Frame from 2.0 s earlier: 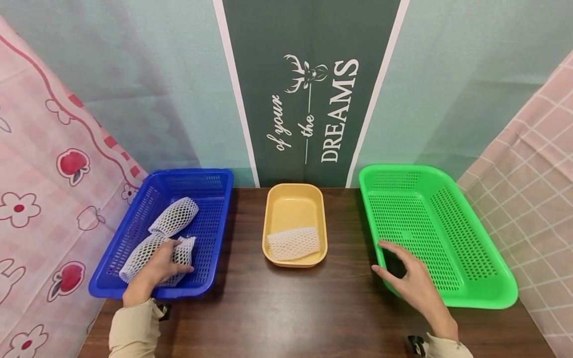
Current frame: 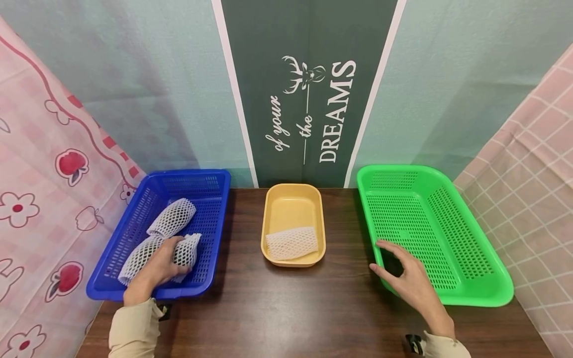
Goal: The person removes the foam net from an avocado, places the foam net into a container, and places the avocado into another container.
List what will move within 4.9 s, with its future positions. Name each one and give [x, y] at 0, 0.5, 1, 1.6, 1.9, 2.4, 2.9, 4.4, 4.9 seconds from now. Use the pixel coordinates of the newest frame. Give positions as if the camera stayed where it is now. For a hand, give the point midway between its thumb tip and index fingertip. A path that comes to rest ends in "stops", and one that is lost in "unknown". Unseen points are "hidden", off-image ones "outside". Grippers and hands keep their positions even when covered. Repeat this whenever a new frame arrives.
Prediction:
dark green avocado: [184, 255] [184, 252] [187, 247] [191, 242] [194, 241] [199, 238] [210, 241] [262, 271] [273, 282]
white foam net: [184, 254] [185, 251] [189, 246] [193, 240] [195, 239] [200, 236] [213, 238] [265, 270] [277, 280]
left hand: [189, 257] [190, 253] [191, 250] [195, 244] [197, 241] [202, 238] [216, 241] [270, 273] [280, 285]

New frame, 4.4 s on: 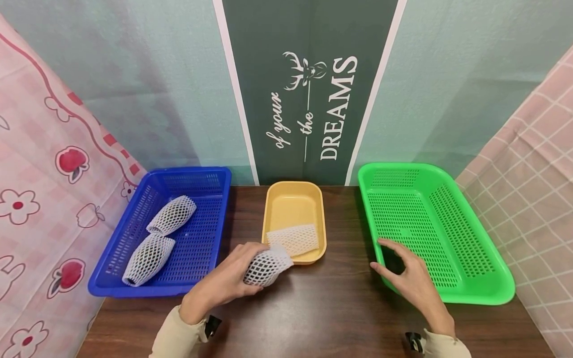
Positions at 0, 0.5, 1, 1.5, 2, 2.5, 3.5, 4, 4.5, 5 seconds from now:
dark green avocado: [262, 268] [273, 279] [287, 289] [296, 295] [294, 293] [291, 293] [291, 287] stops
white foam net: [266, 267] [278, 277] [292, 288] [300, 294] [298, 292] [294, 291] [290, 289] stops
left hand: [270, 271] [281, 283] [295, 294] [302, 300] [300, 298] [297, 295] [289, 290] stops

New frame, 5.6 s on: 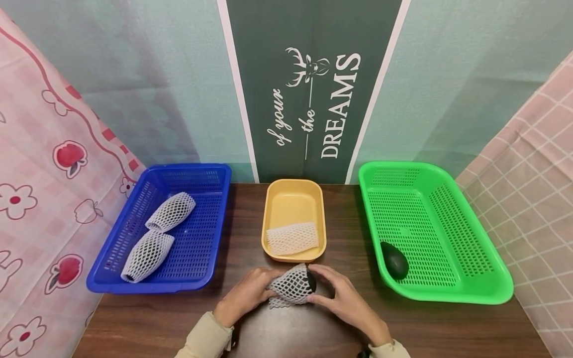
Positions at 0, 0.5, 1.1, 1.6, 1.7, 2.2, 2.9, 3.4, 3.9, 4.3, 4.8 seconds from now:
dark green avocado: [296, 284] [298, 285] [305, 287] [311, 285] [314, 283] [321, 276] [343, 264] [374, 252] [409, 247] [424, 248] [424, 249]
white foam net: [290, 286] [290, 287] [287, 288] [289, 286] [288, 285] [286, 281] [283, 274] [283, 257] [284, 236] [285, 226] [287, 220]
left hand: [290, 290] [289, 290] [288, 292] [286, 285] [285, 285] [281, 281] [277, 268] [275, 248] [268, 236] [270, 232] [274, 224]
right hand: [313, 286] [312, 280] [303, 287] [311, 284] [313, 283] [324, 274] [346, 264] [380, 252] [414, 246] [429, 245] [431, 248]

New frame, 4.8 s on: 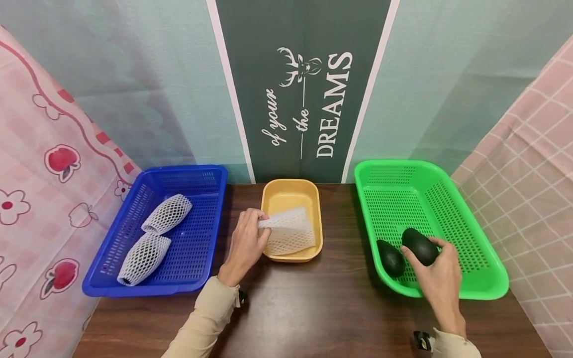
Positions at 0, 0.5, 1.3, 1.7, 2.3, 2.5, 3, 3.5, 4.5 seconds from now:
white foam net: [283, 220] [283, 205] [292, 215] [295, 218] [296, 221] [296, 221] [294, 218] [292, 216] [290, 215]
left hand: [270, 224] [273, 216] [282, 222] [284, 224] [287, 229] [290, 231] [287, 223] [283, 220] [276, 224]

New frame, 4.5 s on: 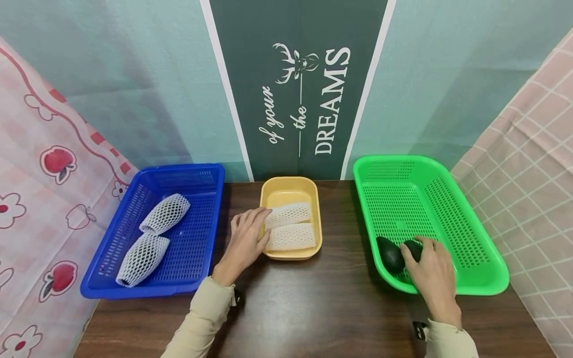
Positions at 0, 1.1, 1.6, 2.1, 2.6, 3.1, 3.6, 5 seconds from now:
dark green avocado: [415, 252] [428, 255] stops
avocado in white foam net: [142, 260] [142, 260] [142, 260] [142, 260] [142, 260] [142, 260] [151, 252] [152, 254]
left hand: [275, 222] [251, 221] [224, 219] [200, 211] [176, 218] [167, 229] [161, 233] [157, 252]
right hand: [417, 245] [381, 245] unknown

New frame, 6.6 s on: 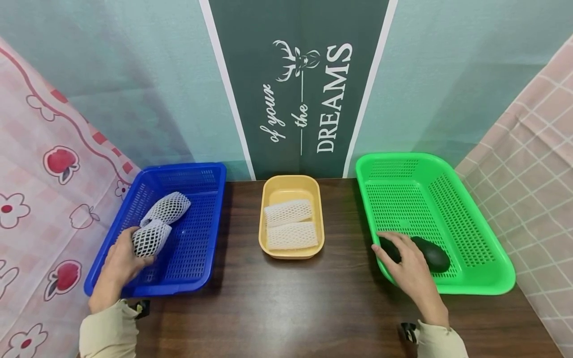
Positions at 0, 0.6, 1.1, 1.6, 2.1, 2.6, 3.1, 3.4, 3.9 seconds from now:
avocado in white foam net: [149, 240] [157, 238] [172, 234] [188, 233] [211, 234] [233, 242] [251, 251] [261, 259] [279, 276]
left hand: [146, 245] [154, 243] [171, 237] [187, 235] [210, 236] [232, 242] [252, 254] [262, 262] [281, 279]

